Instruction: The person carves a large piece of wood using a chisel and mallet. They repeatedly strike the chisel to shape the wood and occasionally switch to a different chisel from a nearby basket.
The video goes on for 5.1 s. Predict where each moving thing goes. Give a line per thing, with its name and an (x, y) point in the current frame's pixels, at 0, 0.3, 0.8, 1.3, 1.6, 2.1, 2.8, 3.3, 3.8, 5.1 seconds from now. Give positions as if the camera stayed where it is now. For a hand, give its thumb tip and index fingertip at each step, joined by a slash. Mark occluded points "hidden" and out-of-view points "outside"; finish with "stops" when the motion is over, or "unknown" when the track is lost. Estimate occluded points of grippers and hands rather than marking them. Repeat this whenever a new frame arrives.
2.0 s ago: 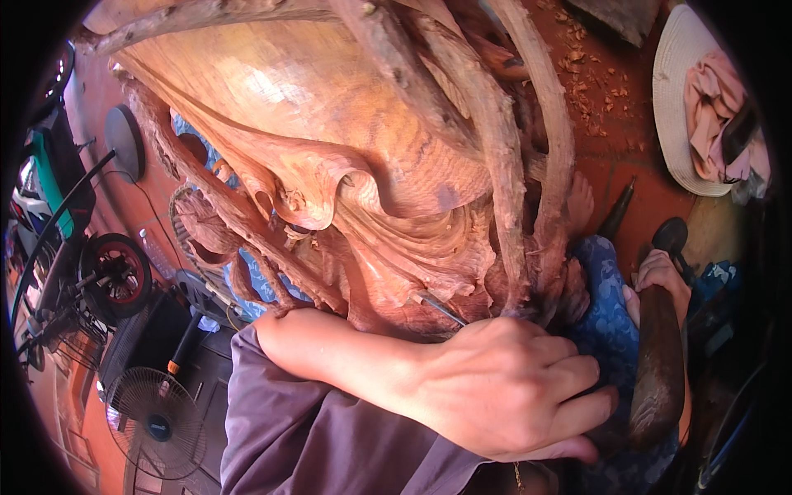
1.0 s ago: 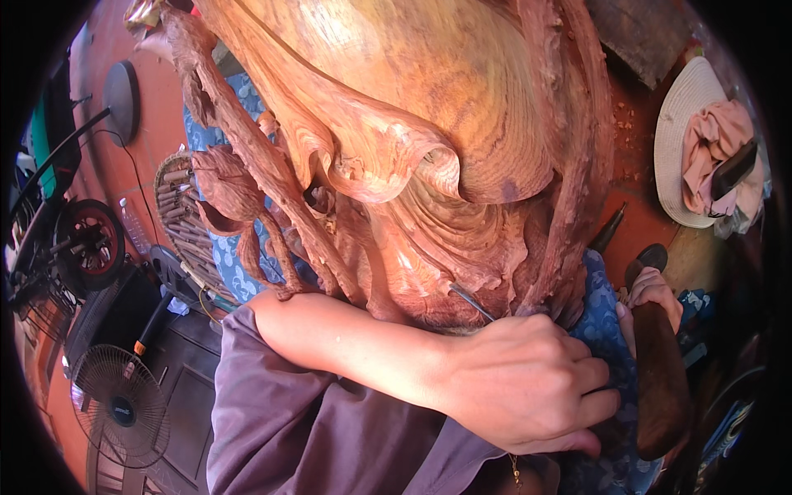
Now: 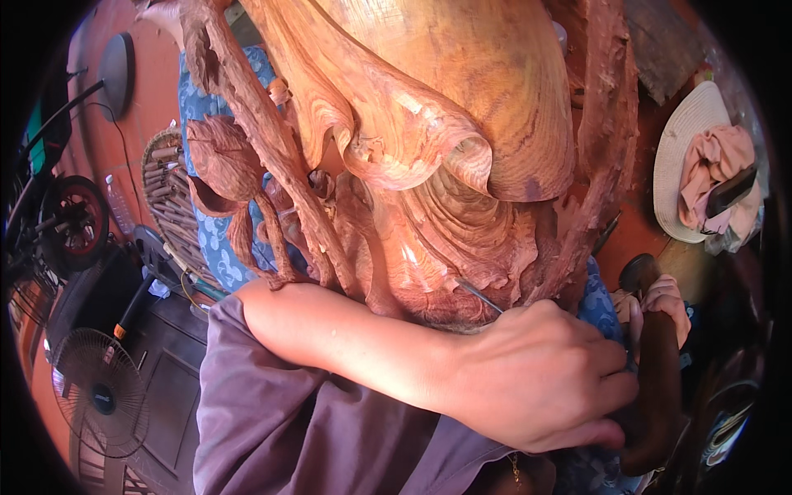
wooden mallet: (657, 377) (670, 392) (669, 391) (677, 390) (677, 382) (668, 390) (652, 389) (660, 384) (689, 383) (671, 377)
left hand: (598, 442)/(593, 397) (609, 445)/(603, 397) (593, 456)/(594, 408) (613, 446)/(610, 395) (619, 443)/(614, 389) (611, 440)/(613, 385) (576, 446)/(594, 402) (607, 437)/(605, 387) (628, 430)/(624, 376) (581, 459)/(601, 415)
right hand: (625, 310)/(644, 319) (629, 313)/(648, 320) (634, 314)/(653, 320) (639, 317)/(658, 323) (641, 316)/(662, 321) (636, 314)/(653, 319) (619, 317)/(639, 319) (620, 318)/(642, 318) (641, 322)/(662, 323) (623, 314)/(642, 311)

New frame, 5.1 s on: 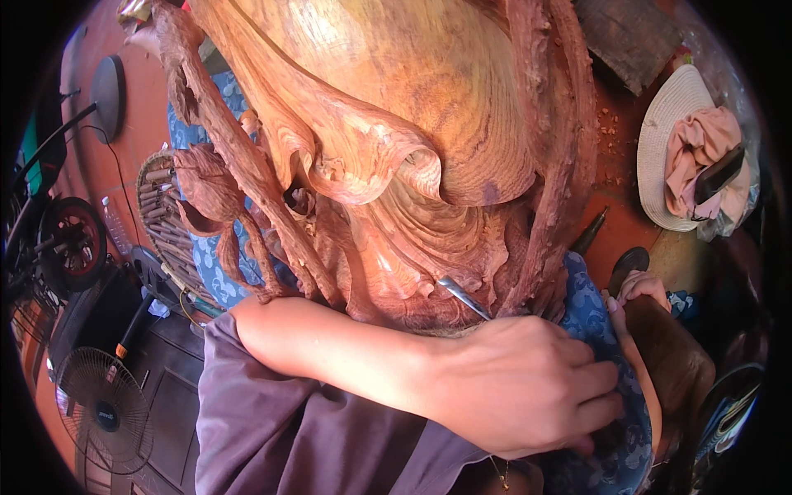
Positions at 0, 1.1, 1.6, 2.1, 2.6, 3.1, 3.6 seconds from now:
metal carving chisel: (470, 302) (458, 288) (450, 288) (475, 311) (447, 311) (446, 304) (453, 297)
wooden mallet: (668, 359) (672, 354) (662, 370) (656, 366) (644, 361) (622, 377) (628, 361)
left hand: (574, 450)/(590, 406) (607, 417)/(610, 362) (596, 410)/(612, 355) (569, 453)/(582, 413) (569, 432)/(563, 395) (581, 422)/(582, 377) (595, 399)/(588, 357)
right hand: (612, 302)/(630, 297) (629, 301)/(647, 303) (622, 294)/(636, 298) (613, 299)/(631, 299) (603, 307)/(621, 304) (602, 299)/(619, 307) (599, 291)/(616, 299)

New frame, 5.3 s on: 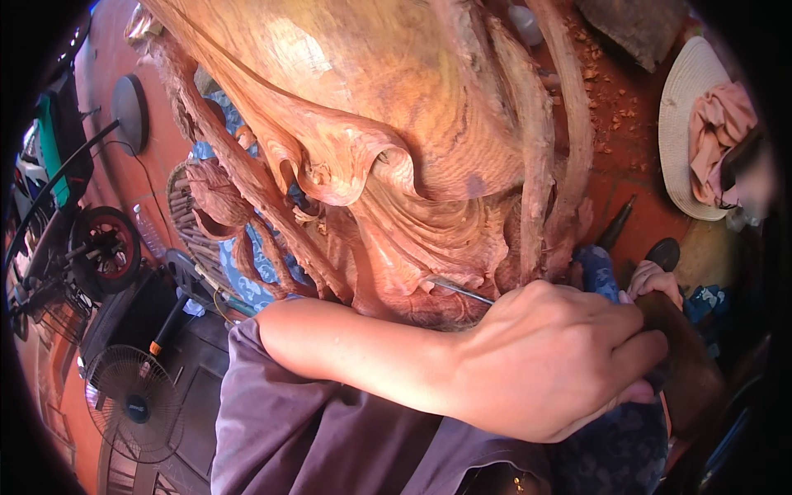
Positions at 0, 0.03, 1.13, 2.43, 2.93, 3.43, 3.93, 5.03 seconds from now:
metal carving chisel: (468, 292) (465, 291) (461, 273) (483, 322) (487, 290) (478, 284) (479, 280) (450, 262)
wooden mallet: (681, 353) (682, 351) (667, 333) (694, 363) (715, 351) hidden (724, 373) (679, 339)
left hand: (629, 398)/(634, 346) (629, 396)/(635, 344) (616, 370)/(628, 321) (599, 476)/(612, 436) (624, 461)/(624, 401) (630, 483)/(629, 399) (614, 462)/(636, 403) (606, 384)/(626, 339)
right hand: (627, 285)/(641, 279) (629, 281)/(642, 275) (623, 263)/(637, 270) (646, 285)/(668, 289) (653, 288)/(673, 288) (670, 287)/(696, 296) (681, 277)/(700, 289) (643, 261)/(658, 268)

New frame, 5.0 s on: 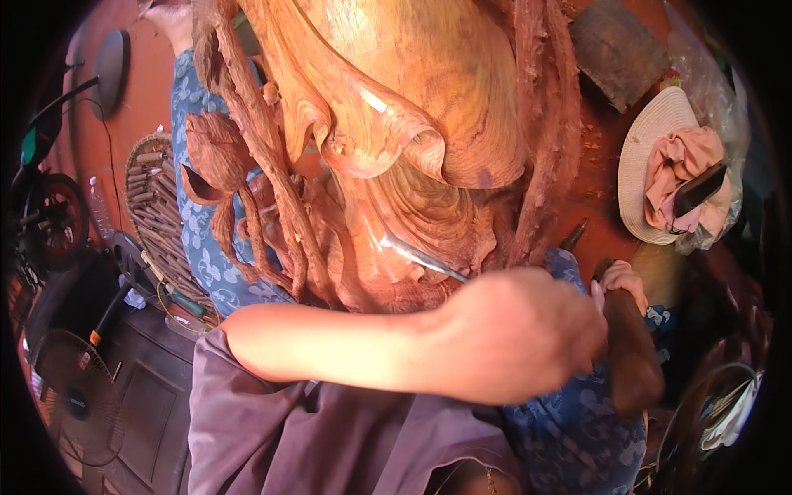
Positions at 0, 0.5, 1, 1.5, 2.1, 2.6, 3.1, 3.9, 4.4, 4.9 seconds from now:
metal carving chisel: (433, 262) (454, 281) (455, 282) (449, 274) (454, 284) (455, 292) (453, 290) (465, 268) (457, 272) (460, 273)
wooden mallet: (631, 346) (655, 352) (644, 350) (633, 336) (635, 340) (642, 343) (638, 344) (634, 346) (651, 352) (657, 348)
left hand: (579, 374)/(596, 334) (610, 385)/(595, 343) (612, 376)/(592, 340) (606, 368)/(587, 333) (600, 388)/(592, 353) (591, 396)/(580, 362) (595, 385)/(575, 353) (589, 383)/(590, 345) (609, 368)/(611, 322) (624, 362)/(601, 328)

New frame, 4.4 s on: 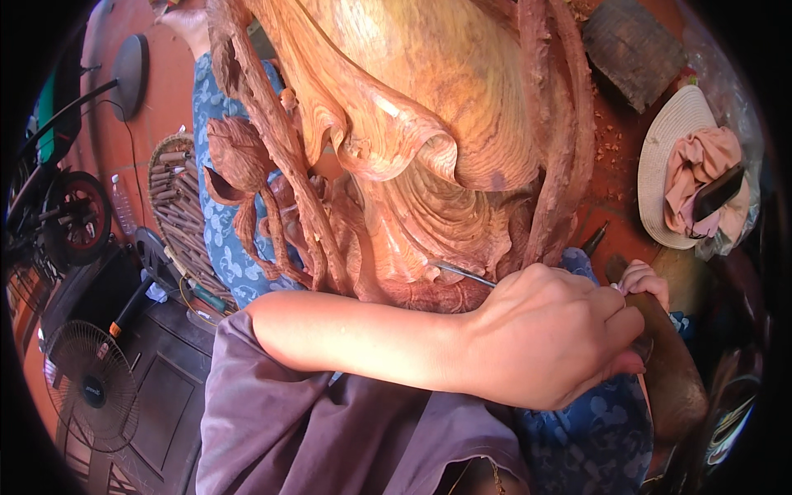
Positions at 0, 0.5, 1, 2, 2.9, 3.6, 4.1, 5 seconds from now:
metal carving chisel: (470, 275) (472, 276) (461, 270) (457, 263) (478, 295) (474, 280) (473, 277) (462, 267)
wooden mallet: (666, 359) (672, 354) (660, 338) (643, 328) (672, 328) (730, 367) (693, 394) (656, 366)
left hand: (620, 375)/(623, 327) (634, 369)/(612, 333) (619, 373)/(625, 324) (598, 355)/(595, 318) (606, 449)/(595, 409) (662, 438)/(607, 379) (638, 421)/(592, 376) (615, 380)/(567, 357)
right hand: (611, 283)/(632, 290) (610, 280)/(632, 283) (611, 281)/(632, 284) (598, 267)/(614, 274) (613, 281)/(634, 284) (640, 289)/(666, 293) (654, 296)/(678, 309) (629, 281)/(645, 292)

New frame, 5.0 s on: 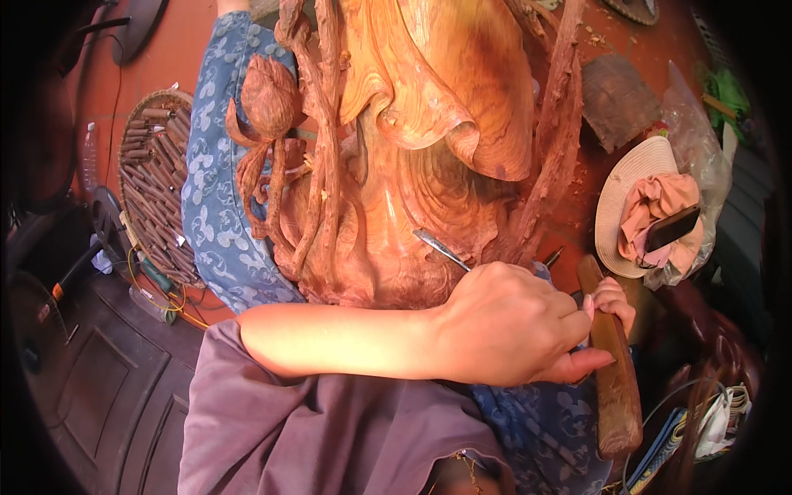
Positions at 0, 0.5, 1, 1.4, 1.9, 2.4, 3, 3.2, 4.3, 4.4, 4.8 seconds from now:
metal carving chisel: (447, 252) (451, 266) (447, 258) (447, 251) (441, 250) (441, 248) (462, 272) (451, 265) (444, 248) (436, 252) (438, 244)
wooden mallet: (613, 365) (614, 354) (633, 351) (606, 346) (602, 344) hidden hidden hidden (604, 338) (609, 341) (592, 337)
left hand: (587, 358)/(543, 336) (603, 364)/(561, 343) (627, 316)/(572, 312) (608, 318)/(561, 313) (598, 313)/(551, 306) (583, 315)/(538, 307) (593, 383)/(554, 359) (600, 357)/(562, 336) (599, 317)/(551, 310) (595, 318)/(548, 311) (579, 318)/(533, 309)
right hand: (585, 291)/(600, 300) (577, 291)/(594, 293) (575, 289)/(591, 290) (567, 287)/(586, 290) (556, 283)/(575, 287) unknown

